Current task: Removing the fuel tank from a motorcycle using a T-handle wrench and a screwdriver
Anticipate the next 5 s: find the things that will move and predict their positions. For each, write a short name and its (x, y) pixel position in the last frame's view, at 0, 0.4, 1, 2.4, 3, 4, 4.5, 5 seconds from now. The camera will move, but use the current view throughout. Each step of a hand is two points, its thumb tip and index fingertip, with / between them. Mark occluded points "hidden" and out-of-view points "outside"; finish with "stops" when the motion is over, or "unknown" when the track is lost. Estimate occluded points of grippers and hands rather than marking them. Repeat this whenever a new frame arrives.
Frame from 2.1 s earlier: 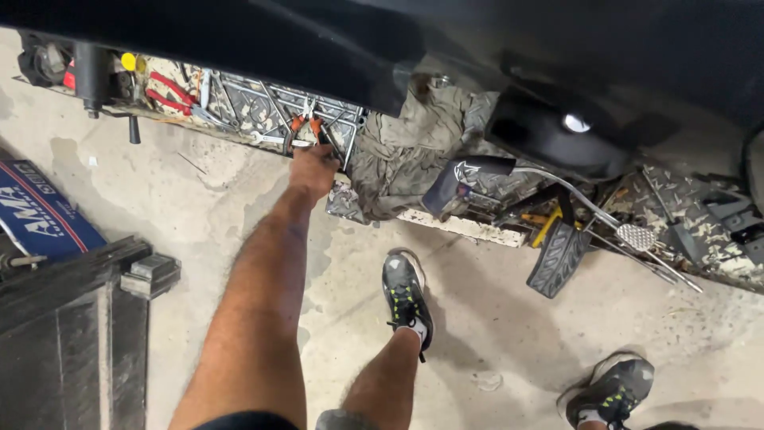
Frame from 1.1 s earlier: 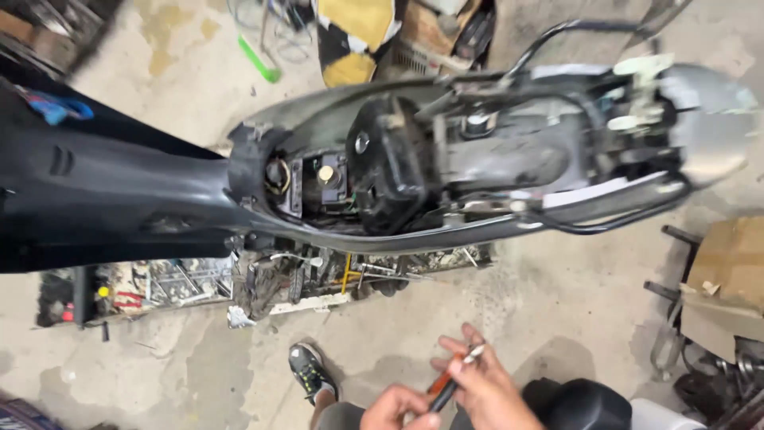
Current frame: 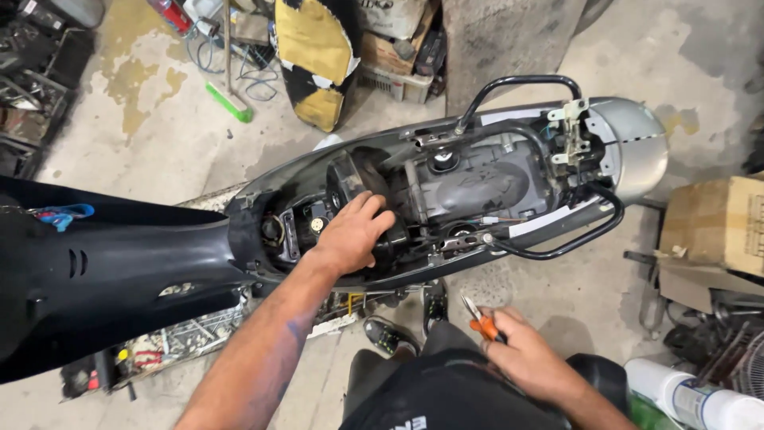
orange-handled pliers: (485, 325) (445, 251) (410, 239) (401, 244) (392, 242) (394, 247) (396, 249) (392, 244)
left hand: (366, 266)/(386, 222) (370, 271)/(386, 233) (360, 270)/(377, 237) (378, 246)/(370, 243) stops
right hand: (484, 343)/(476, 323) (448, 271)/(445, 267) (406, 255)/(416, 262) (393, 256)/(402, 257) (384, 253)/(398, 256) (385, 260)/(396, 265) (388, 262)/(395, 264) (381, 261)/(383, 269)

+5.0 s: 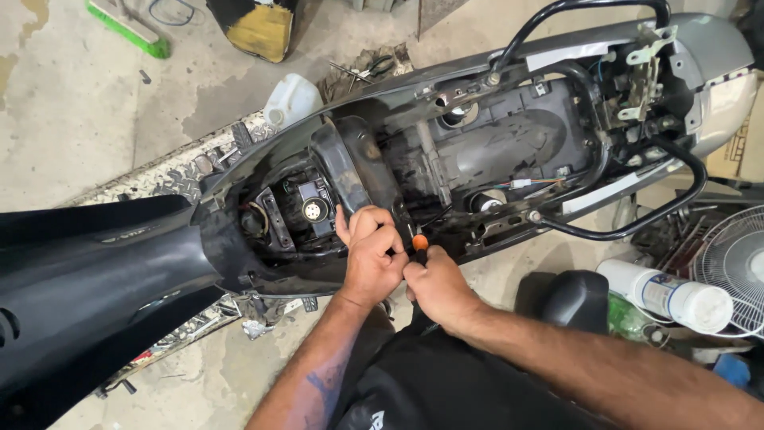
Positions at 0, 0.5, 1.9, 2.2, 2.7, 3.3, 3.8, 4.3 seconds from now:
orange-handled pliers: (420, 242) (417, 244) (514, 151) (517, 150) (527, 144) stops
black metal fuel tank: (358, 174) (359, 179) (364, 189) (369, 193) (367, 191) (360, 191) (371, 192) (397, 212)
left hand: (402, 251)/(395, 254) (405, 245)/(396, 248) (422, 260)/(416, 239) (418, 269)/(375, 223) (424, 259)/(362, 216) (414, 260)/(353, 220) (415, 252)/(336, 214) (432, 270)/(341, 226)
right hand: (410, 264)/(411, 269) (406, 259)/(400, 268) (540, 170)/(539, 158) (537, 168)/(545, 154) (433, 237)/(424, 224) (463, 221)/(471, 214) (464, 222)/(445, 206) (462, 205)/(445, 178)

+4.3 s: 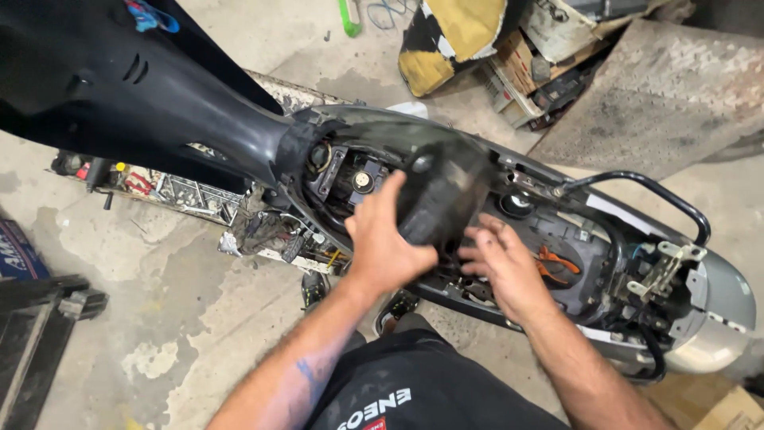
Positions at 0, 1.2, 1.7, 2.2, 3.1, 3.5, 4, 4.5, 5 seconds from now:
black metal fuel tank: (442, 193) (275, 285) (258, 308) (272, 294) (231, 297) (194, 321) (130, 348) (150, 333) (213, 332)
left hand: (429, 252)/(401, 173) (225, 350)/(204, 297) (206, 368)/(208, 330) (196, 350)/(200, 318) (178, 411)/(208, 362) outside/(166, 379) outside/(90, 348) (27, 361)/(59, 346) (126, 331)/(163, 314)
right hand: (482, 234)/(482, 218) (293, 323)/(323, 298) (274, 333)/(310, 289) (318, 304)/(344, 279) (293, 315)/(286, 284) (237, 381)/(278, 303) outside/(265, 309) (238, 379)/(259, 319) (267, 387)/(297, 338)

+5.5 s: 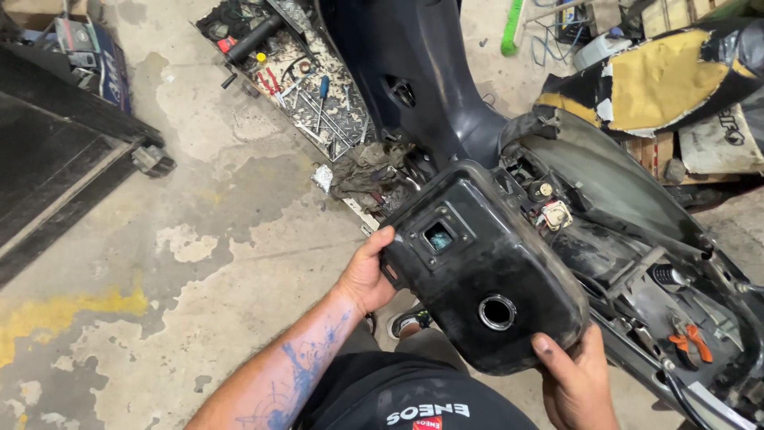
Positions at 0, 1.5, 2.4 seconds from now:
left hand: (393, 231)/(415, 233) (399, 237)/(411, 238) (396, 244)/(408, 249)
right hand: (541, 339)/(558, 310) (541, 321)/(537, 300) (549, 322)/(540, 303)

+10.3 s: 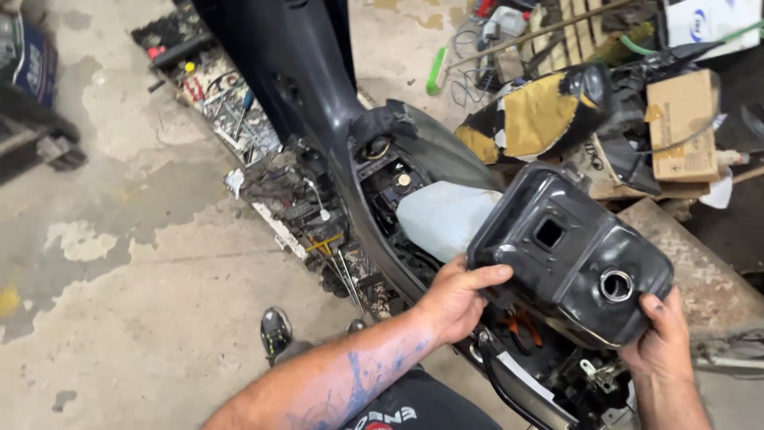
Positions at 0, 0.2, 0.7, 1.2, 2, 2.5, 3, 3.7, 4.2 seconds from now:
black metal fuel tank: (571, 254) (561, 249) (542, 235) (542, 213) (546, 185) (545, 190) (541, 179) (538, 192) (535, 203)
left hand: (508, 273)/(504, 253) (505, 263)/(500, 246) (485, 248)/(486, 245) (467, 227)/(432, 190) (461, 186)/(451, 155) (461, 195)/(449, 164) (464, 182)/(451, 152) (459, 198)/(448, 163) (456, 217)/(444, 181)
right hand: (644, 299)/(648, 265) (632, 292)/(633, 257) (612, 268)/(618, 239) (614, 233)/(630, 210) (619, 198)/(636, 174) (617, 206)/(634, 180) (618, 193)/(631, 177) (613, 214)/(626, 192) (606, 235)/(626, 205)

